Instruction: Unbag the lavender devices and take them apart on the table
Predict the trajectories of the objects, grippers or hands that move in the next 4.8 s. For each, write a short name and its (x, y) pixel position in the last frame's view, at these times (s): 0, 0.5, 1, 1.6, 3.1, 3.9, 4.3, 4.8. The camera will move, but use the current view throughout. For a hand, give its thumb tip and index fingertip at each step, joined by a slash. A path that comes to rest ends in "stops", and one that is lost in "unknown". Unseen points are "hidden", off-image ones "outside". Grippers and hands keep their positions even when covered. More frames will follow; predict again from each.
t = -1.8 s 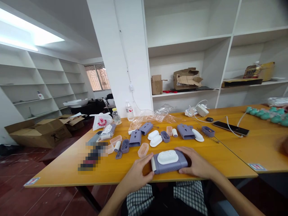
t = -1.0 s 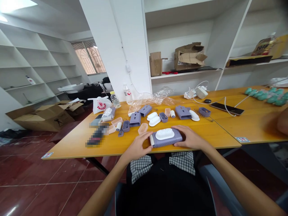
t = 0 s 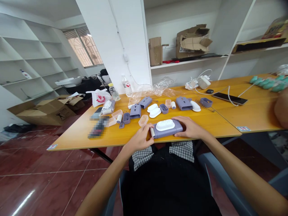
lavender device body with white brush: (166, 128) (168, 125) (170, 119) (172, 122) (172, 123) (173, 124) stops
small white roller: (153, 131) (155, 129) (159, 124) (160, 126) (160, 126) (160, 128) stops
lavender end cap: (179, 126) (181, 122) (181, 116) (184, 120) (184, 122) (184, 123) stops
left hand: (152, 138)/(155, 127) (155, 135)/(159, 124) (160, 130)/(162, 118) (163, 132)/(164, 119) (164, 133)/(164, 120) (164, 134)/(164, 121) (162, 137)/(164, 122) (161, 137)/(164, 123)
right hand: (174, 135)/(170, 119) (175, 130)/(172, 115) (177, 122)/(175, 112) (176, 128)/(175, 115) (175, 130)/(175, 118) (175, 131)/(174, 118) (176, 133)/(173, 119) (176, 133)/(173, 119)

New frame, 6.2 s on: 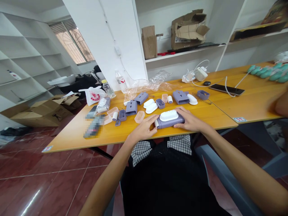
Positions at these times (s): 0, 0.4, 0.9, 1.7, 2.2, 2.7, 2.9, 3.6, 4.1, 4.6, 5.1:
lavender device body with white brush: (169, 119) (171, 118) (171, 120) (171, 117) (172, 115) (171, 115) (171, 113) (168, 114) stops
small white roller: (157, 122) (158, 123) (159, 125) (158, 122) (156, 119) (144, 114) (144, 114) stops
left hand: (156, 129)/(161, 116) (160, 129)/(161, 116) (159, 130)/(162, 119) (158, 127)/(159, 117) (155, 124)/(157, 116) (141, 121)/(147, 120) (150, 122)/(156, 117) (158, 124)/(158, 115) (158, 123)/(156, 115) (158, 123)/(157, 115) (159, 123)/(158, 117)
right hand: (173, 126)/(170, 113) (174, 126)/(171, 114) (174, 129)/(170, 114) (173, 126)/(172, 113) (172, 123)/(172, 111) (172, 122)/(172, 111) (172, 120)/(174, 108) (186, 117)/(185, 108) (186, 117)/(185, 110) stops

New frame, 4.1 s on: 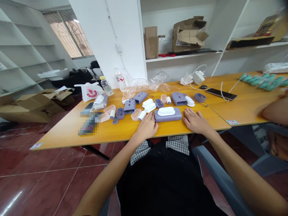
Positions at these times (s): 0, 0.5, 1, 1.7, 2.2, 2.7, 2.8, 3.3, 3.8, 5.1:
lavender device body with white brush: (166, 114) (166, 114) (166, 114) (170, 115) (170, 117) (169, 118) (170, 119) (170, 120) (172, 117) (174, 120)
lavender end cap: (179, 113) (179, 113) (179, 113) (182, 115) (182, 116) (183, 117) (183, 118) (184, 120) (186, 117) (188, 119)
left hand: (156, 123)/(154, 115) (157, 122)/(155, 115) (157, 123)/(156, 117) (159, 124)/(160, 120) (162, 126)/(159, 128) (162, 128)/(160, 126) (162, 128)/(160, 126) (162, 130)/(161, 126) (163, 128)/(160, 123) (165, 131)/(164, 124)
right hand: (183, 118)/(182, 111) (183, 118)/(182, 111) (183, 118)/(182, 112) (181, 122)/(180, 114) (181, 123)/(181, 118) (181, 124)/(184, 119) (181, 125)/(185, 120) (182, 126)/(182, 118) (186, 114)/(188, 112) (185, 116)/(186, 114)

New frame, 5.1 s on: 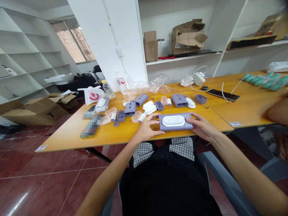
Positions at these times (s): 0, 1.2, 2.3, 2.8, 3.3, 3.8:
lavender end cap: (189, 121) (189, 123) (191, 125) (191, 125) (192, 123) (194, 123)
left hand: (165, 134)/(164, 126) (165, 135)/(162, 129) (166, 137)/(164, 129) (166, 137)/(164, 129) (165, 137)/(163, 129) (165, 135)/(158, 128)
right hand: (185, 119)/(186, 116) (185, 125)/(184, 118) (186, 126)/(184, 119) (187, 125)/(185, 119) (188, 122)/(186, 117) (192, 120)/(189, 117)

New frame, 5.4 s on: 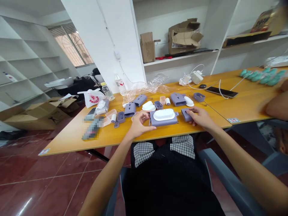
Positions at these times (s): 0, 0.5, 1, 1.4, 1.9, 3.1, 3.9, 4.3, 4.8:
lavender device body with white brush: (164, 117) (169, 124) (168, 122) (168, 123) (174, 119) (186, 110) stops
lavender end cap: (187, 115) (174, 109) (172, 107) stops
small lavender oval plate: (150, 119) (155, 125) (155, 123) (154, 123) (148, 124) (152, 118) (152, 118) (152, 118) (155, 117)
metal coil spring: hidden hidden hidden hidden (156, 120) (162, 113) stops
left hand: (158, 129)/(148, 120) (162, 134)/(157, 120) (159, 129)/(158, 117) (154, 127)/(156, 120) (149, 123)/(154, 120) (153, 127)/(153, 117) (156, 127)/(154, 119) (156, 126)/(155, 118) (157, 122)/(157, 114)
right hand: (184, 111)/(187, 112) (179, 103)/(179, 108) (173, 131)/(170, 115) (174, 131)/(171, 113) (178, 126)/(177, 111) (159, 129)/(161, 119) (158, 128)/(160, 117) (157, 126)/(160, 115) (158, 125)/(160, 116)

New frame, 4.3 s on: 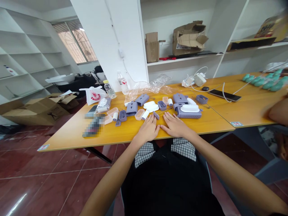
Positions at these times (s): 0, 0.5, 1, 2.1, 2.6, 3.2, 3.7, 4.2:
small lavender oval plate: (157, 116) (159, 117) (159, 118) (164, 125) (164, 125) (166, 125) (164, 122) (161, 120)
metal coil spring: (166, 112) (166, 112) (168, 116) (178, 122) (178, 124) (178, 122) (182, 118) (181, 125)
left hand: (159, 126)/(157, 118) (159, 122)/(160, 114) (162, 124)/(159, 113) (165, 131)/(166, 120) (166, 133)/(168, 120) (166, 132)/(168, 120) (165, 128)/(165, 117) (163, 125)/(164, 123)
right hand: (160, 126)/(162, 115) (161, 125)/(162, 116) (162, 125)/(160, 112) (166, 126)/(166, 125) (166, 128)/(168, 126) (167, 128)/(169, 126) (169, 120)/(173, 121) (167, 125)/(167, 122)

